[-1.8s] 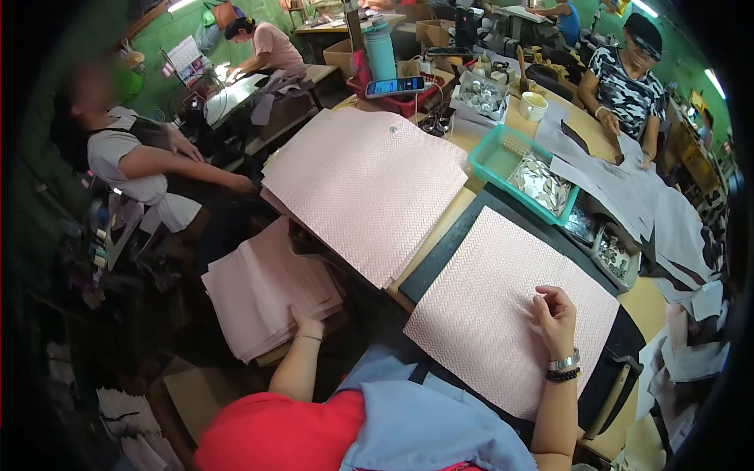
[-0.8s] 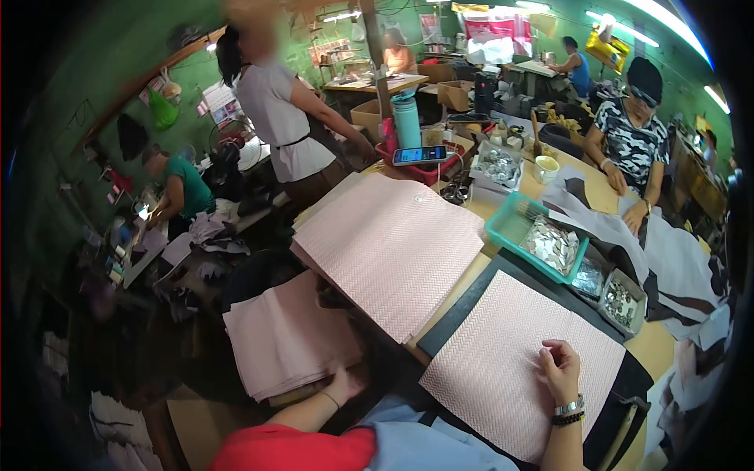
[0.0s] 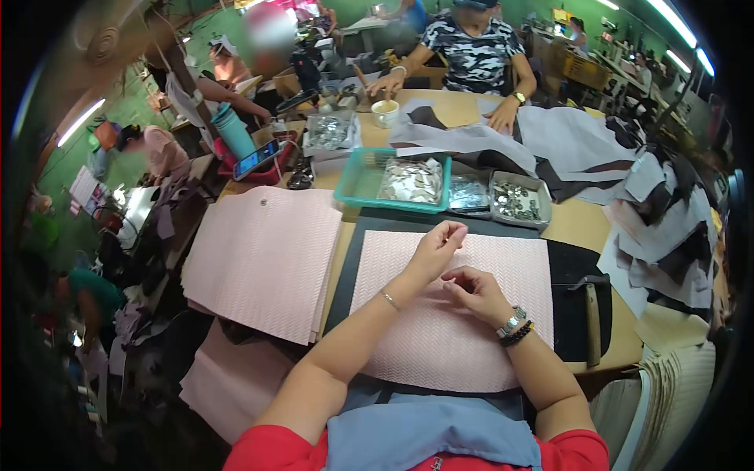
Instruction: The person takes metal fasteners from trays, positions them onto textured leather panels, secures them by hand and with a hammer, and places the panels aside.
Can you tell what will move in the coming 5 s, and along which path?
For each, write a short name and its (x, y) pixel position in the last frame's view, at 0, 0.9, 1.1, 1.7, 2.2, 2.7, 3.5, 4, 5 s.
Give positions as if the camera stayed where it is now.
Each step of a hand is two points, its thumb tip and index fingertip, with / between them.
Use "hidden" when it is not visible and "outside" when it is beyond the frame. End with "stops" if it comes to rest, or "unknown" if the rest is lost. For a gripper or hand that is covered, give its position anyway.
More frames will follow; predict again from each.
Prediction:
metal snap fastener: hidden (516, 199) (505, 201) (472, 252) (472, 244) (467, 247) (473, 240) stops
left hand: (463, 235)/(463, 234) (468, 247)/(468, 243) (470, 250)/(470, 239) (466, 252)/(469, 243) (464, 248)/(467, 240) (464, 249)/(464, 236) (449, 249)/(447, 225) (457, 234)/(454, 236) (455, 232)/(455, 233)
right hand: (448, 289)/(445, 284) (516, 202)/(521, 196) (502, 203)/(504, 200) (476, 253)/(475, 243) (477, 250)/(478, 238) (470, 259)/(469, 245) (474, 246)/(475, 237) stops

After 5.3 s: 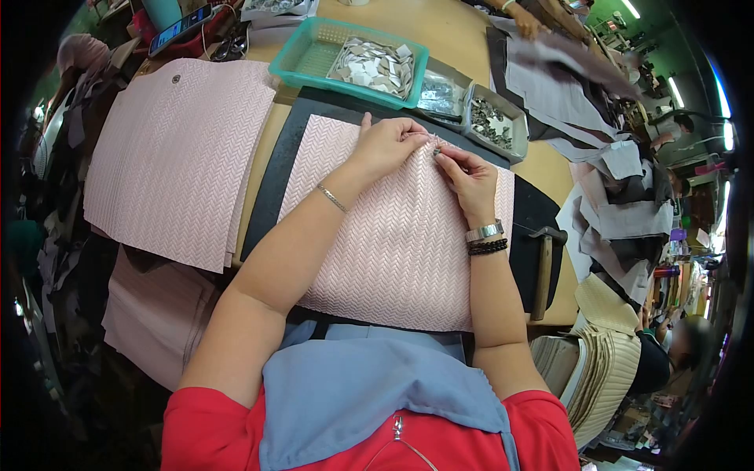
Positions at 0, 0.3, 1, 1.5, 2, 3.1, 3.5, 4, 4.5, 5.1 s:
pink woven leather panel: (398, 226) (397, 227) (399, 225) (401, 237) (399, 244) (394, 254) (388, 261) (378, 264) (391, 266) (394, 267)
small white cardboard square: hidden hidden hidden hidden hidden hidden hidden (397, 75) (427, 207) (422, 237)
left hand: (424, 139)/(421, 140) (424, 140)/(420, 141) (429, 163)/(436, 161) (426, 174)/(434, 176) (423, 174)/(427, 180) (407, 248)/(409, 242) (420, 245)/(417, 240) (419, 242)/(415, 236) (416, 215)/(425, 213) (415, 238)/(419, 225)
right hand: (439, 159)/(441, 149) (432, 162)/(435, 152) (441, 168)/(445, 162) (446, 184)/(451, 180) (451, 186)/(453, 183) (430, 256)/(425, 248) (412, 81)/(412, 79) (397, 74)/(399, 71) (434, 213)/(435, 207) (431, 238)/(427, 229)

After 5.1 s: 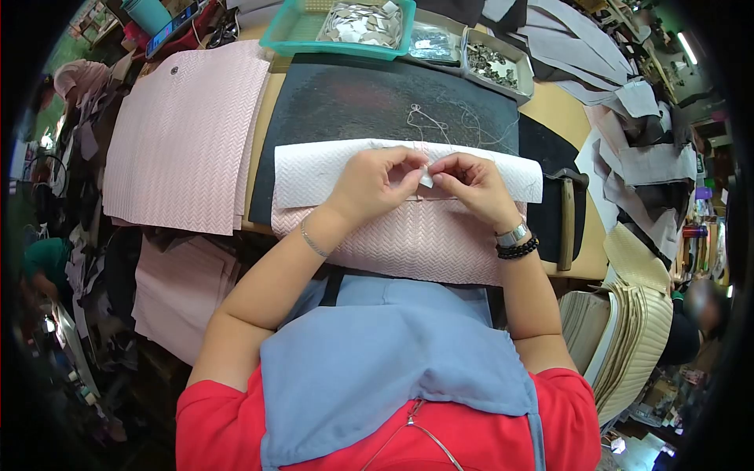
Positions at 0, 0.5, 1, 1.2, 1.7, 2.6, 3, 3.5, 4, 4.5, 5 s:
wooden-handled hammer: (567, 217) (567, 217) (567, 217) (567, 217) (567, 217) (567, 217) (567, 217) (567, 200) (518, 200) (474, 199) (462, 190)
small metal washer: hidden hidden hidden hidden (445, 47) (432, 135) (415, 172) (419, 175) (423, 178) (421, 176) (417, 178)
left hand: (418, 179)/(421, 165) (415, 177)/(416, 158) (411, 177)/(415, 172) (418, 181)/(418, 178) (422, 180)/(416, 178) (419, 191)/(420, 162) (421, 190)/(418, 151) (419, 182)/(417, 177) (414, 184)/(411, 180) (413, 183)/(409, 179) (418, 196)/(414, 126)
right hand: (436, 178)/(432, 170) (431, 174)/(439, 168) (435, 171)/(438, 163) (488, 78)/(491, 76) (444, 51)/(451, 47) (437, 136)/(433, 132) (423, 178)/(417, 168) (561, 197)/(573, 187) (513, 240)/(531, 198) (477, 237)/(481, 193) (479, 225)/(463, 180)

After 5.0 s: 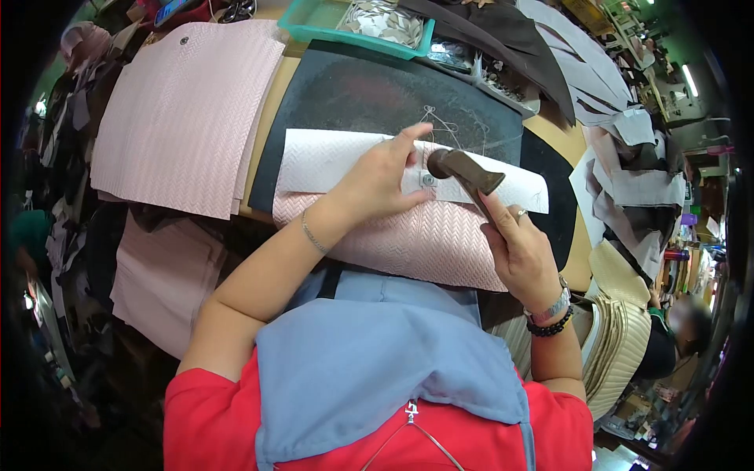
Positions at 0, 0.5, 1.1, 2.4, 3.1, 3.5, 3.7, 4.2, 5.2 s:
pink woven leather panel: (406, 212) (403, 212) (399, 179) (176, 113) (124, 95) (184, 110) (180, 106) (130, 78) (184, 102)
pink woven leather panel: (587, 198) (587, 198) (587, 198) (587, 198) (587, 198) (587, 198) (587, 198) (587, 198) (599, 163)
wooden-handled hammer: (477, 195) (477, 204) (571, 220) (565, 232) stops
metal snap fastener: hidden hidden (447, 119) (173, 34) (177, 34) (178, 34) (177, 26) (180, 26) (185, 26)
left hand: (426, 196)/(431, 128) (426, 201)/(432, 130) (315, 119)/(307, 120) (223, 101)/(191, 58) (110, 42)/(119, 43) (193, 98)/(168, 79) (228, 197)/(221, 136) (59, 124)/(78, 104) (237, 155)/(228, 114)
right hand: (485, 230)/(478, 186) (486, 241)/(485, 199) (547, 222)/(560, 200) (479, 214)/(485, 197) (479, 215)/(486, 198) (479, 217)/(485, 200) (479, 216)/(485, 200) (478, 215)/(484, 200) (584, 177)/(588, 176)

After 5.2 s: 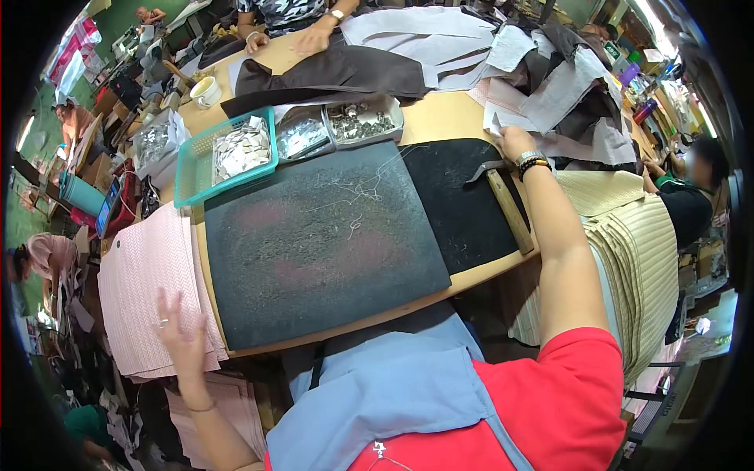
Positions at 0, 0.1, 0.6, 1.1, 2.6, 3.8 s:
pink woven leather panel: (501, 112) (504, 99) (430, 136) (403, 229) (423, 229) (344, 253)
left hand: (202, 318)/(179, 294) (223, 318)/(204, 294) (266, 221)/(228, 173) (285, 234)/(295, 227) (337, 257)/(317, 220) (248, 285)/(244, 277)
right hand: (497, 136)/(502, 130) (510, 109)/(513, 110) unknown

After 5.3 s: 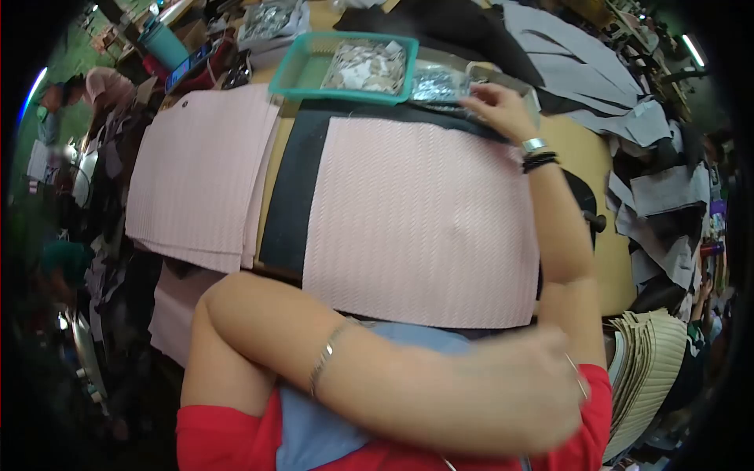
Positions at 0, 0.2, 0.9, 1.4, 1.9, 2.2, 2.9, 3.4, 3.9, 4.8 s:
metal snap fastener: hidden hidden hidden hidden hidden (501, 87) (412, 38) (454, 152) (451, 167) (444, 173)
left hand: (528, 416)/(549, 403) (444, 179)/(452, 155) (363, 110)/(355, 114) (277, 186)/(271, 187) (210, 291)/(200, 275) (373, 206)/(371, 181) (450, 156)/(436, 123) (449, 161)/(455, 146) (447, 167)/(449, 165) (438, 173)/(439, 171)
right hand: (465, 100)/(471, 92) (484, 94)/(484, 91) (647, 125)/(637, 116) (527, 109)/(528, 102) (521, 116)/(525, 112) (507, 87)/(501, 84) (410, 48)/(408, 38) (462, 151)/(458, 145) (456, 167)/(449, 160) (449, 182)/(447, 165)

